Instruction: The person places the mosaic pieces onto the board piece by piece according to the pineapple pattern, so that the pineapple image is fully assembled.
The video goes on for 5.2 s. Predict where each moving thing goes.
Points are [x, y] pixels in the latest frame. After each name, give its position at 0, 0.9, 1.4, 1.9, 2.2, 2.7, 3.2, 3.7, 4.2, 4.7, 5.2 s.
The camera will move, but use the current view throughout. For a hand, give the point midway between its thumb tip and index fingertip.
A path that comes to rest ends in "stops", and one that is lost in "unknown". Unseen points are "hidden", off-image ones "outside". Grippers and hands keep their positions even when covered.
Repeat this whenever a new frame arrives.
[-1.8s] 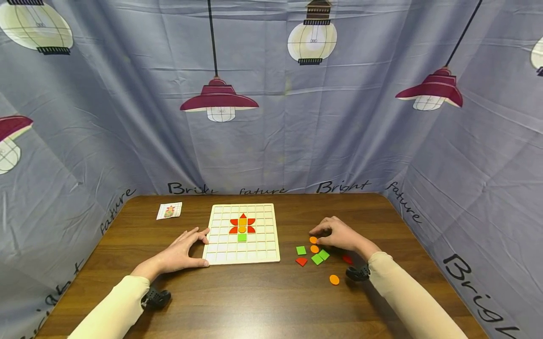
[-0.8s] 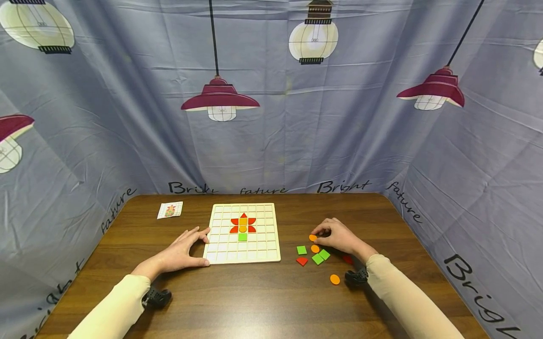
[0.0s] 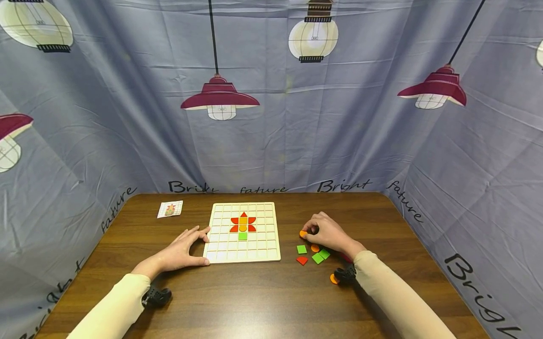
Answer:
orange round mosaic piece: [303, 234] [255, 235] stops
right hand: [307, 236] [260, 237] [257, 238] [257, 237] [262, 232] [297, 222] [315, 241] [319, 249] [319, 242] stops

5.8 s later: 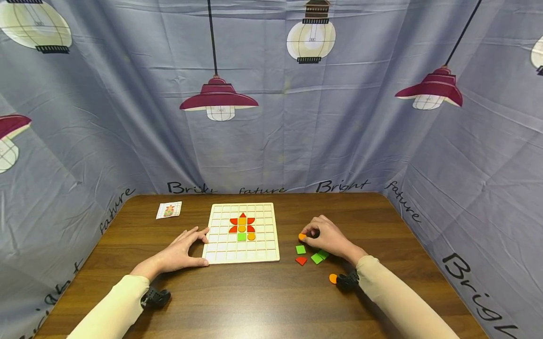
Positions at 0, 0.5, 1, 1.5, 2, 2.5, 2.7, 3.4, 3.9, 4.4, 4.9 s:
orange round mosaic piece: [302, 237] [262, 233] [240, 235] [233, 236] stops
right hand: [307, 239] [267, 235] [246, 236] [237, 238] [236, 238] [240, 234] [252, 226] [310, 239] [329, 262] [336, 276] [337, 279]

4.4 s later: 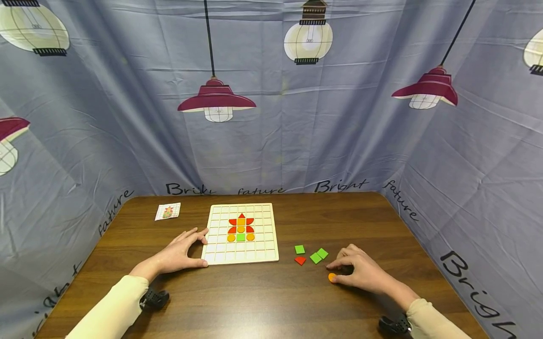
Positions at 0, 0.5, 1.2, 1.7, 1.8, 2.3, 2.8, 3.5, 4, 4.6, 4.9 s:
orange round mosaic piece: [332, 278] [331, 276] [330, 276] [329, 278] [328, 278] [299, 262] [256, 244] [240, 245] stops
right hand: [335, 275] [335, 278] [336, 278] [335, 280] [334, 279] [304, 264] [261, 245] [246, 246] [245, 246] [275, 230] [292, 230]

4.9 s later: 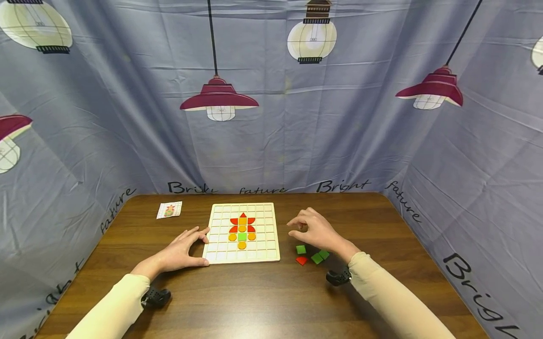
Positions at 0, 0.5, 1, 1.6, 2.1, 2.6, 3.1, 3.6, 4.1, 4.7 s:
green square mosaic piece: [323, 254] [323, 254] [323, 254] [325, 256] [325, 256] [325, 256] [325, 256] [326, 256] [326, 255] [297, 241]
right hand: [294, 231] [317, 244] [331, 254] [333, 257] [333, 257] [332, 257] [333, 258] [334, 258] [334, 257] [305, 244]

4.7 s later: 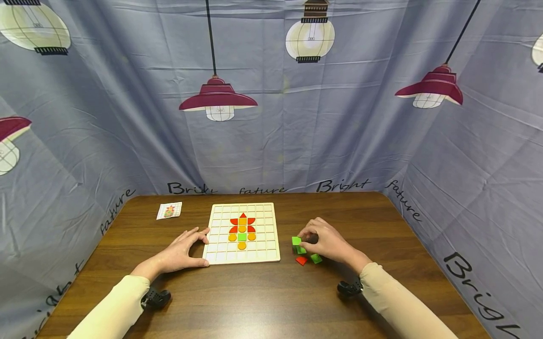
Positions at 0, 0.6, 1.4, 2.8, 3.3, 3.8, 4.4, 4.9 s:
green square mosaic piece: [297, 241] [255, 245] stops
right hand: [305, 243] [264, 245] [259, 245] [299, 235] [320, 259] [323, 260] stops

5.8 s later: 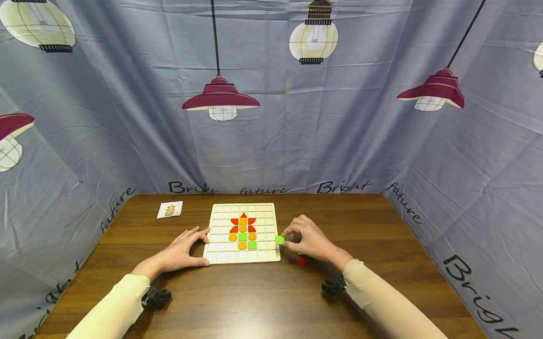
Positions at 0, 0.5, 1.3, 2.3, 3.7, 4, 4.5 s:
green square mosaic piece: [280, 240] [240, 244] [233, 245] stops
right hand: [288, 242] [249, 245] [242, 245] [256, 230] [313, 255] [308, 263] [306, 265]

